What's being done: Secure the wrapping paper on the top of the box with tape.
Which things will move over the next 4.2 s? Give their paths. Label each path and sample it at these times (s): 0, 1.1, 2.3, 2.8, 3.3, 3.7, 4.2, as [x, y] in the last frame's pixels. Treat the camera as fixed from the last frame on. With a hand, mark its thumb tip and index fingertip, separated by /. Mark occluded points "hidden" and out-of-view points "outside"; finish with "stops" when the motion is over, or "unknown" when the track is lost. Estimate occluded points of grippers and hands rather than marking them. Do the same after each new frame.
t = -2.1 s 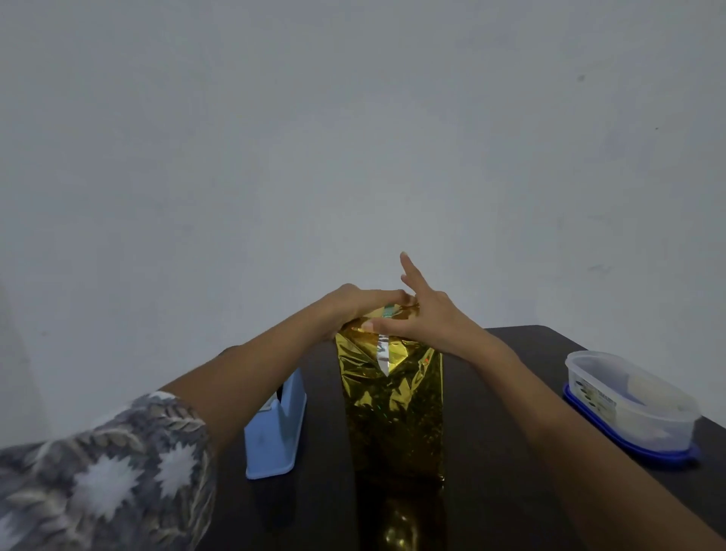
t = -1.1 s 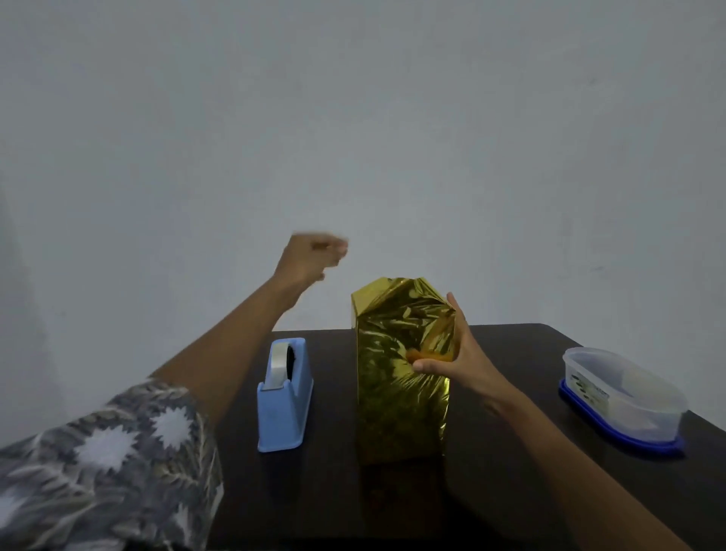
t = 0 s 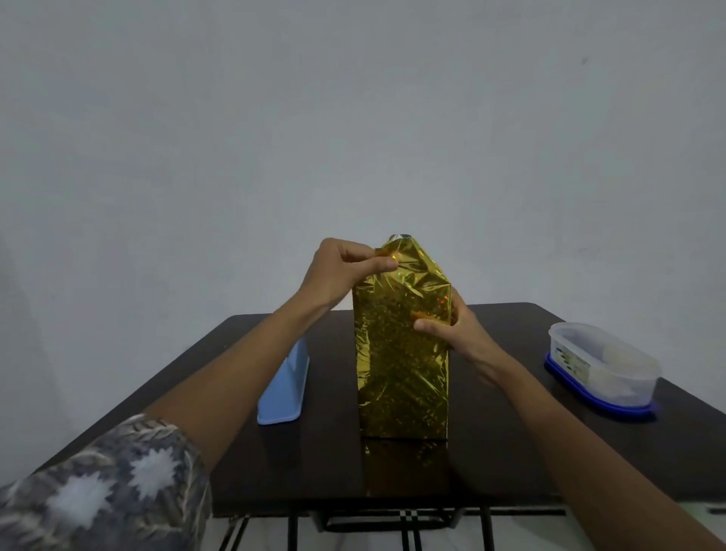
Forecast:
left hand: [396, 262]/[391, 263] [392, 258]/[388, 253] [395, 276]/[380, 280] [395, 274]/[378, 280] [360, 263]/[361, 276] [281, 346]/[271, 367] [278, 346]/[274, 352]
right hand: [409, 330]/[421, 280] [407, 273]/[448, 242] [396, 258]/[408, 274] [385, 257]/[415, 273] [386, 274]/[403, 287] [386, 276]/[399, 288] [381, 274]/[397, 285]

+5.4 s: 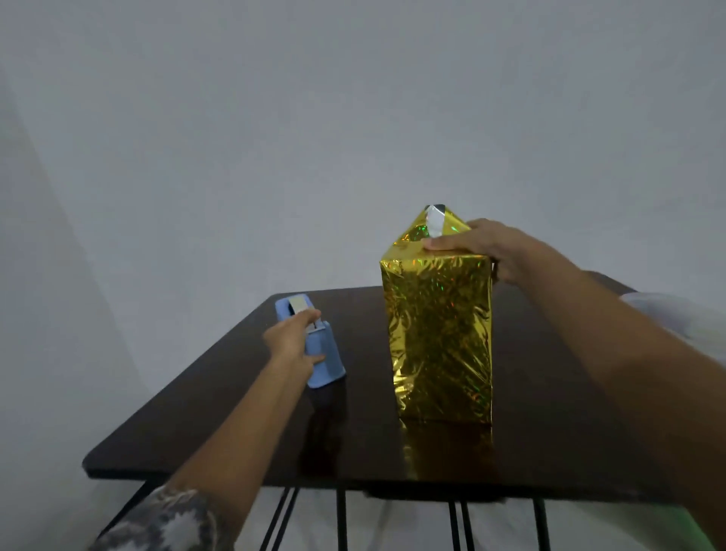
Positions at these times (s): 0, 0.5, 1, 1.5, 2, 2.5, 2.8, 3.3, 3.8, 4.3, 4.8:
blue tape dispenser: [312, 341] [309, 334] [319, 338] [333, 342] [333, 349] stops
left hand: [322, 312]/[304, 318] [324, 317]/[323, 325] [331, 323]/[323, 323] [321, 325]/[319, 330] [323, 334]/[322, 340] [326, 336]/[322, 343] [324, 323]/[327, 344] [323, 337]/[311, 358] [377, 229]/[375, 232] [422, 232]/[395, 240] [420, 242]/[407, 236]
right hand: [418, 248]/[439, 246] [413, 244]/[445, 235] [416, 243]/[449, 229] [418, 245]/[458, 225] [414, 244]/[452, 233] [417, 243]/[444, 241] [420, 244]/[444, 246] [420, 246]/[440, 250] [415, 244]/[458, 224] [419, 244]/[464, 220] [420, 243]/[464, 220]

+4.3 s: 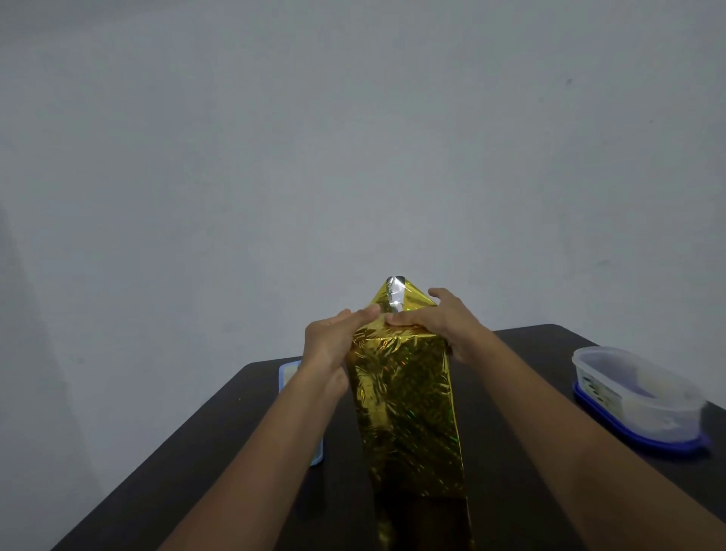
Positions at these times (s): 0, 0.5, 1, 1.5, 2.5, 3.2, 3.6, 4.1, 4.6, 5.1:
blue tape dispenser: [297, 392] [297, 392] [297, 392] [297, 392] [297, 392] [297, 392] [297, 392] [284, 419] [288, 420] [291, 419]
left hand: [384, 308]/[361, 313] [383, 315]/[371, 310] [381, 314]/[377, 317] [383, 317]/[351, 311] [382, 312]/[364, 320] [291, 385]/[285, 406] [300, 399]/[291, 406] [288, 389]/[290, 397] [280, 427]/[279, 428] [285, 421]/[278, 447]
right hand: [383, 316]/[424, 290] [384, 315]/[425, 290] [385, 315]/[425, 287] [387, 316]/[425, 285] [386, 307]/[405, 304] [402, 308]/[412, 279] [289, 425]/[299, 393] [284, 420]/[301, 401] [285, 421]/[305, 400] [293, 426]/[309, 402]

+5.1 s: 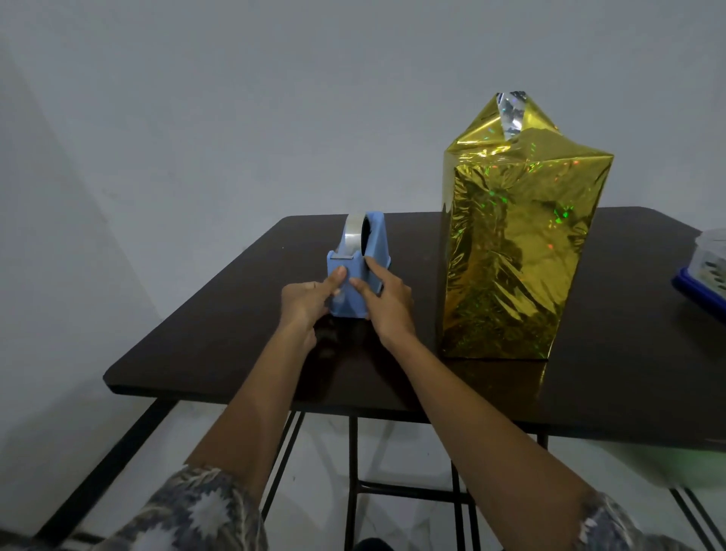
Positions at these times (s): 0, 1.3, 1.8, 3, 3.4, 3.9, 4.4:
box wrapped in gold foil paper: [513, 244] [508, 262] [506, 264] [504, 261] [503, 263] [500, 262] [514, 253]
blue tape dispenser: [357, 266] [388, 267] stops
left hand: [345, 269]/[337, 293] [548, 105]/[540, 117] [547, 126]/[531, 141] [544, 145]/[482, 126] [594, 145]/[501, 181] [548, 123]/[497, 162] [429, 131]/[451, 168]
right hand: [353, 275]/[367, 254] [558, 143]/[548, 136] [558, 142]/[547, 133] [580, 128]/[551, 136] [582, 129]/[554, 133] [580, 127]/[549, 133] [581, 147]/[574, 119]

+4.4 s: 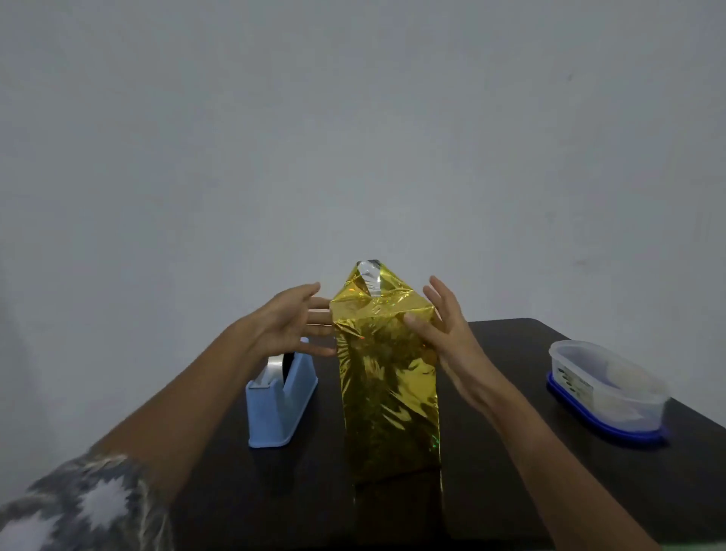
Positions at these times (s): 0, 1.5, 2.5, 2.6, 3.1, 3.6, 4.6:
left hand: [325, 285]/[345, 310] [353, 301]/[345, 294] [356, 283]/[356, 285] [356, 284]/[356, 283] [356, 283]/[355, 284] [366, 295]/[358, 304] [379, 293]/[347, 291]
right hand: [405, 307]/[421, 277] [396, 294]/[411, 286] [393, 275]/[423, 273] [400, 271]/[420, 274] [401, 285]/[416, 275] [398, 282]/[417, 277] [385, 295]/[405, 285]

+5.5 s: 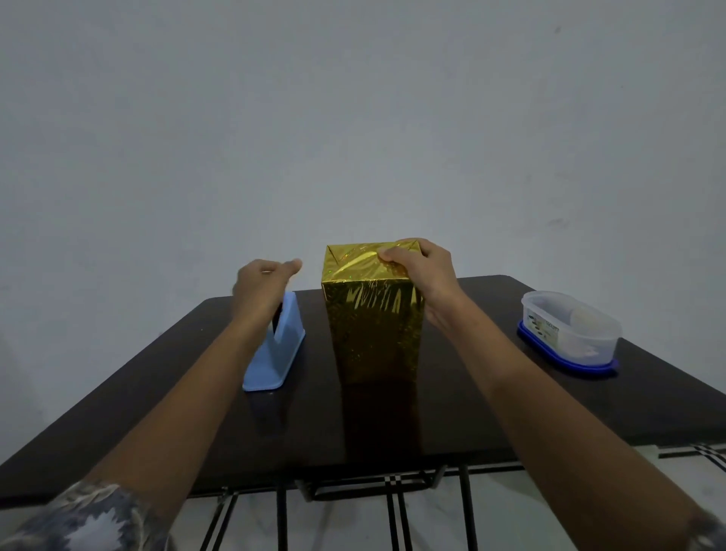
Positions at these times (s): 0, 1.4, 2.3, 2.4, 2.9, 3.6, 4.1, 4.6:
left hand: [295, 258]/[283, 269] [264, 319]/[262, 322] [246, 329]/[247, 329] [246, 330]/[247, 330] [250, 344]/[248, 343] [257, 334]/[250, 354] [259, 350]/[250, 364] [332, 229]/[322, 257]

